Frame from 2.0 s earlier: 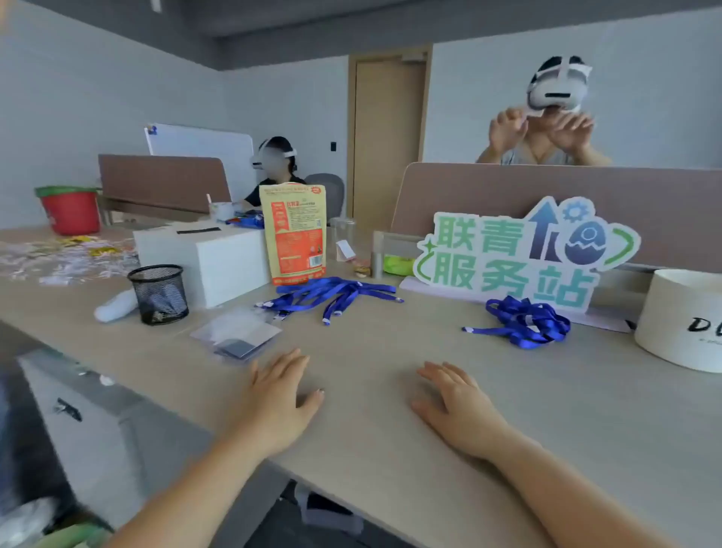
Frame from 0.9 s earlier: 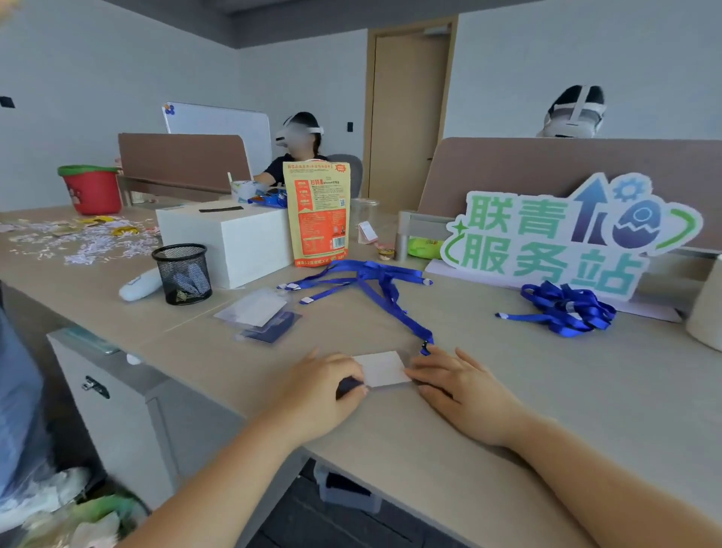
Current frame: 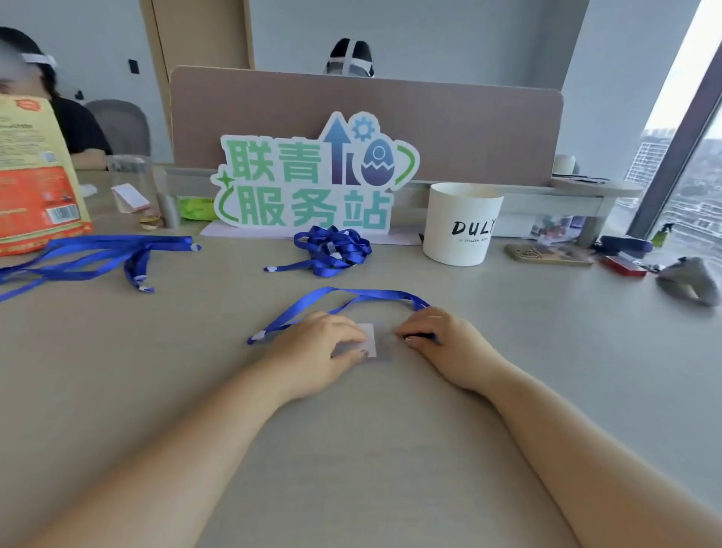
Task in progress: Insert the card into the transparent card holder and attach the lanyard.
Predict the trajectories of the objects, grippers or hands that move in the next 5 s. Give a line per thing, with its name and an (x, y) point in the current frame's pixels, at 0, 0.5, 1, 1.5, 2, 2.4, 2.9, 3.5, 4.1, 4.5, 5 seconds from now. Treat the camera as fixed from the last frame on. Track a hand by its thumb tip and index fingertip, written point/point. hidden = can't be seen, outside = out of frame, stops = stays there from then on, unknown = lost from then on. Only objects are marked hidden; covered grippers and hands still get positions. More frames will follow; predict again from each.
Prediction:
transparent card holder with white and blue card: (359, 341) (366, 339) (372, 347) (338, 340) (304, 334) (297, 337) (356, 334) (350, 330) (336, 331) (335, 325) (372, 314)
blue lanyard: (344, 296) (351, 294) (348, 296) (352, 294) (351, 295) (352, 295) (356, 294) (372, 298) (370, 286) (394, 303) (449, 293)
left hand: (365, 346)/(371, 333) (370, 334)/(381, 331) (376, 328)/(379, 329) (384, 326)/(378, 332) (385, 325)/(375, 331) (374, 326)/(375, 330) (388, 354)/(368, 303) (388, 366)/(375, 301) (372, 367)/(366, 317) (370, 358)/(367, 306) (407, 333)/(381, 294)
right hand: (409, 339)/(392, 334) (398, 328)/(389, 326) (396, 331)/(388, 330) (398, 330)/(393, 327) (399, 331)/(392, 329) (396, 333)/(391, 330) (398, 330)/(393, 329) (424, 317)/(422, 320) (391, 307)/(384, 277) (386, 311)/(386, 315) (451, 288)/(452, 299)

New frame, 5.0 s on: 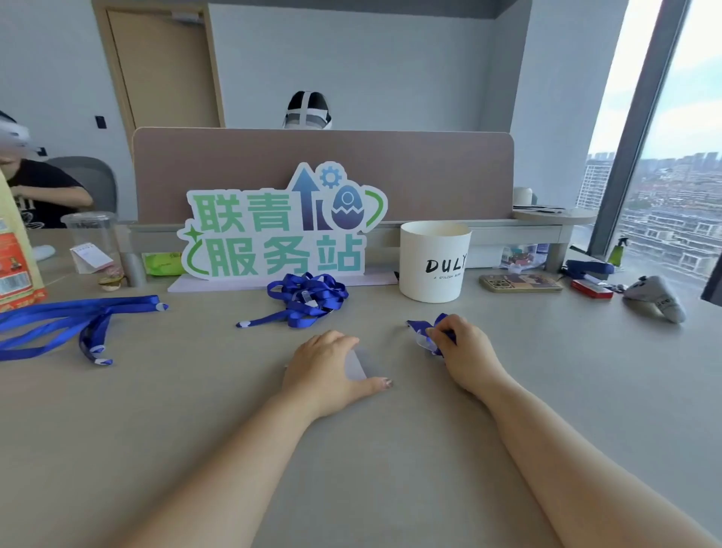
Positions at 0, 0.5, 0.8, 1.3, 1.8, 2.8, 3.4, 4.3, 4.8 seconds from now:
transparent card holder with white and blue card: (353, 366) (374, 325) (378, 323) (376, 322) (375, 323) (282, 357) (280, 351) stops
blue lanyard: (430, 334) (438, 258) (424, 211) (398, 231) (419, 225) hidden hidden hidden hidden
blue lanyard with black clip: (310, 298) (310, 298) (310, 298) (310, 298) (310, 298) (310, 298) (310, 300) (345, 292) (341, 324)
left hand: (392, 381)/(362, 339) (391, 330)/(381, 309) (388, 328)/(379, 312) (386, 329)/(378, 313) (386, 330)/(378, 315) (277, 355)/(283, 348) (277, 350)/(286, 346) (296, 306)/(300, 307) (307, 299)/(320, 298)
right hand: (431, 328)/(434, 339) (437, 255)/(437, 263) (437, 197)/(440, 192) (420, 214)/(420, 217) (426, 223)/(437, 212) (334, 312)/(334, 317) (314, 302)/(313, 300) (405, 267)/(403, 269) (323, 311)/(331, 312)

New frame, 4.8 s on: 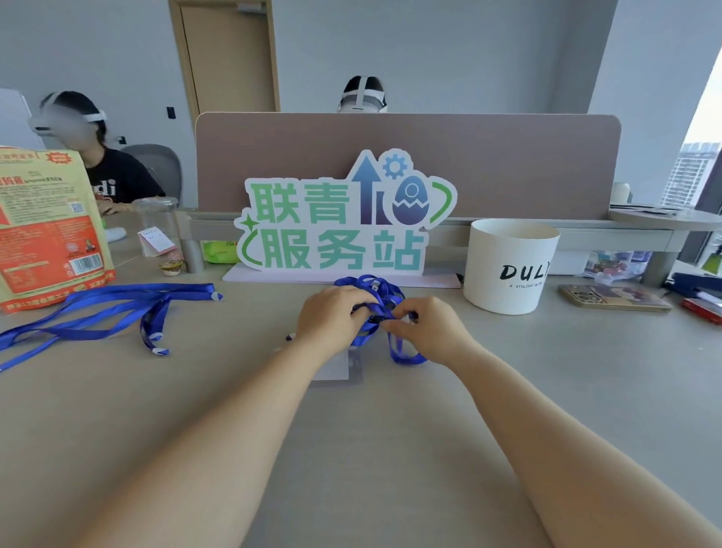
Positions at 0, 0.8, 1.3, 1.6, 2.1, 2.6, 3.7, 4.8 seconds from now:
transparent card holder with white and blue card: (331, 368) (331, 368) (351, 384) (361, 388) (358, 376) (359, 383) (353, 381) (335, 384)
blue lanyard with black clip: (399, 336) (468, 301) (415, 332) (418, 331) (414, 326) (415, 328) (422, 329) (429, 333)
left hand: (363, 304)/(377, 303) (332, 291)/(339, 295) (363, 385)/(355, 368) (390, 400)/(367, 371) (390, 401)/(362, 350) (404, 414)/(361, 363) (397, 427)/(368, 366) (395, 413)/(393, 381)
right hand: (380, 319)/(389, 321) (476, 294)/(476, 310) (431, 350)/(420, 346) (423, 361)/(408, 353) (408, 361)/(398, 360) (408, 361)/(406, 366) (396, 378)/(393, 387) (407, 382)/(390, 374)

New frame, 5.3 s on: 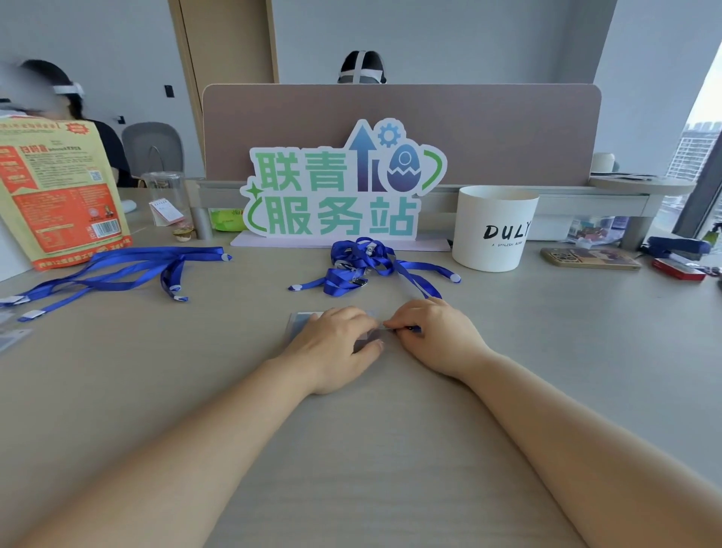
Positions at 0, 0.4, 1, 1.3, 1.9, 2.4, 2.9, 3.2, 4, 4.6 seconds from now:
transparent card holder with white and blue card: (329, 329) (329, 330) (314, 325) (325, 320) (371, 320) stops
blue lanyard with black clip: (420, 281) (426, 282) (426, 291) (461, 314) (540, 341) (596, 335) (590, 318) (596, 318) (616, 322) (631, 324)
left hand: (384, 338)/(381, 325) (383, 334)/(381, 331) (391, 340)/(394, 321) (423, 347)/(400, 327) (492, 365)/(461, 326) (550, 365)/(515, 333) (564, 339)/(521, 312) (604, 345)/(519, 311) (640, 348)/(559, 316) (675, 357)/(585, 316)
right hand: (402, 327)/(382, 324) (400, 330)/(379, 325) (418, 314)/(416, 325) (458, 322)/(461, 333) (585, 332)/(586, 343) (675, 322)/(676, 330) (711, 305)/(707, 307) outside outside outside

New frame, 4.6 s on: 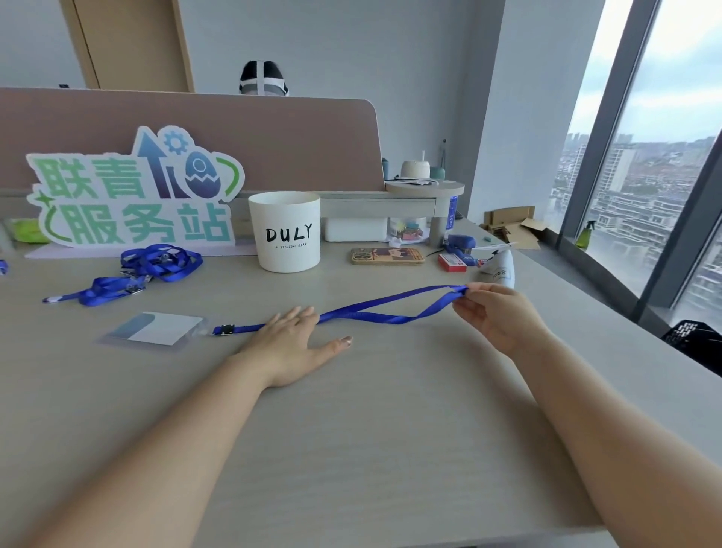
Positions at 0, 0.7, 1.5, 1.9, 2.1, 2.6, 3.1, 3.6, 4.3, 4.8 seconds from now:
transparent card holder with white and blue card: (155, 330) (155, 330) (155, 330) (155, 330) (155, 330) (155, 330) (155, 330) (155, 330) (185, 325) (223, 339)
blue lanyard with black clip: (355, 313) (356, 314) (364, 320) (368, 319) (366, 321) (363, 322) (366, 322) (373, 325) (379, 328) (422, 322)
left hand: (348, 340)/(318, 309) (347, 341)/(327, 309) (345, 343)/(331, 313) (345, 341)/(331, 313) (345, 342)/(330, 313) (310, 330)/(296, 297) (300, 333)/(308, 315) (300, 333)/(308, 316) (290, 334)/(285, 304) (287, 340)/(284, 313)
right hand: (467, 295)/(462, 290) (472, 295)/(468, 289) (457, 297)/(447, 288) (471, 289)/(449, 287) (455, 296)/(455, 291) (468, 302)/(462, 298) (492, 304)/(482, 297) (497, 306)/(494, 300) (413, 324)/(421, 300) (438, 329)/(453, 299)

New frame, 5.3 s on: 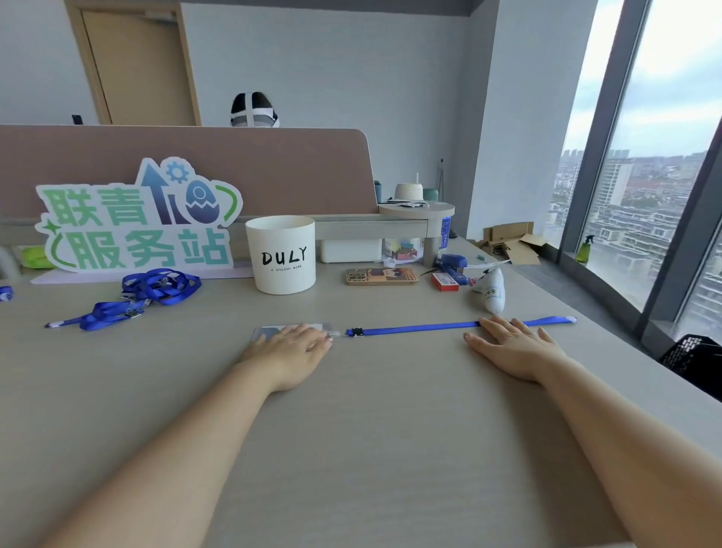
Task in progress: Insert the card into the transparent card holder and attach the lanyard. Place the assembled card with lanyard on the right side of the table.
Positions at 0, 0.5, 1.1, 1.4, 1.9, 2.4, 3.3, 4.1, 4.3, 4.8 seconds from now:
transparent card holder with white and blue card: (289, 334) (316, 309) (318, 304) (322, 304) (320, 305) (324, 306) hidden hidden hidden hidden
blue lanyard with black clip: (457, 325) (456, 301) (462, 297) (462, 297) (462, 297) (462, 297) hidden hidden hidden hidden
left hand: (327, 337)/(328, 339) (342, 321)/(342, 311) (339, 318)/(342, 302) (329, 315)/(334, 302) (327, 315)/(334, 306) (294, 331)/(292, 316) outside outside outside outside
right hand: (467, 335)/(480, 319) (471, 315)/(478, 301) (472, 311)/(478, 299) (477, 309)/(480, 297) (481, 307)/(489, 300) (426, 302)/(430, 291) outside outside outside outside

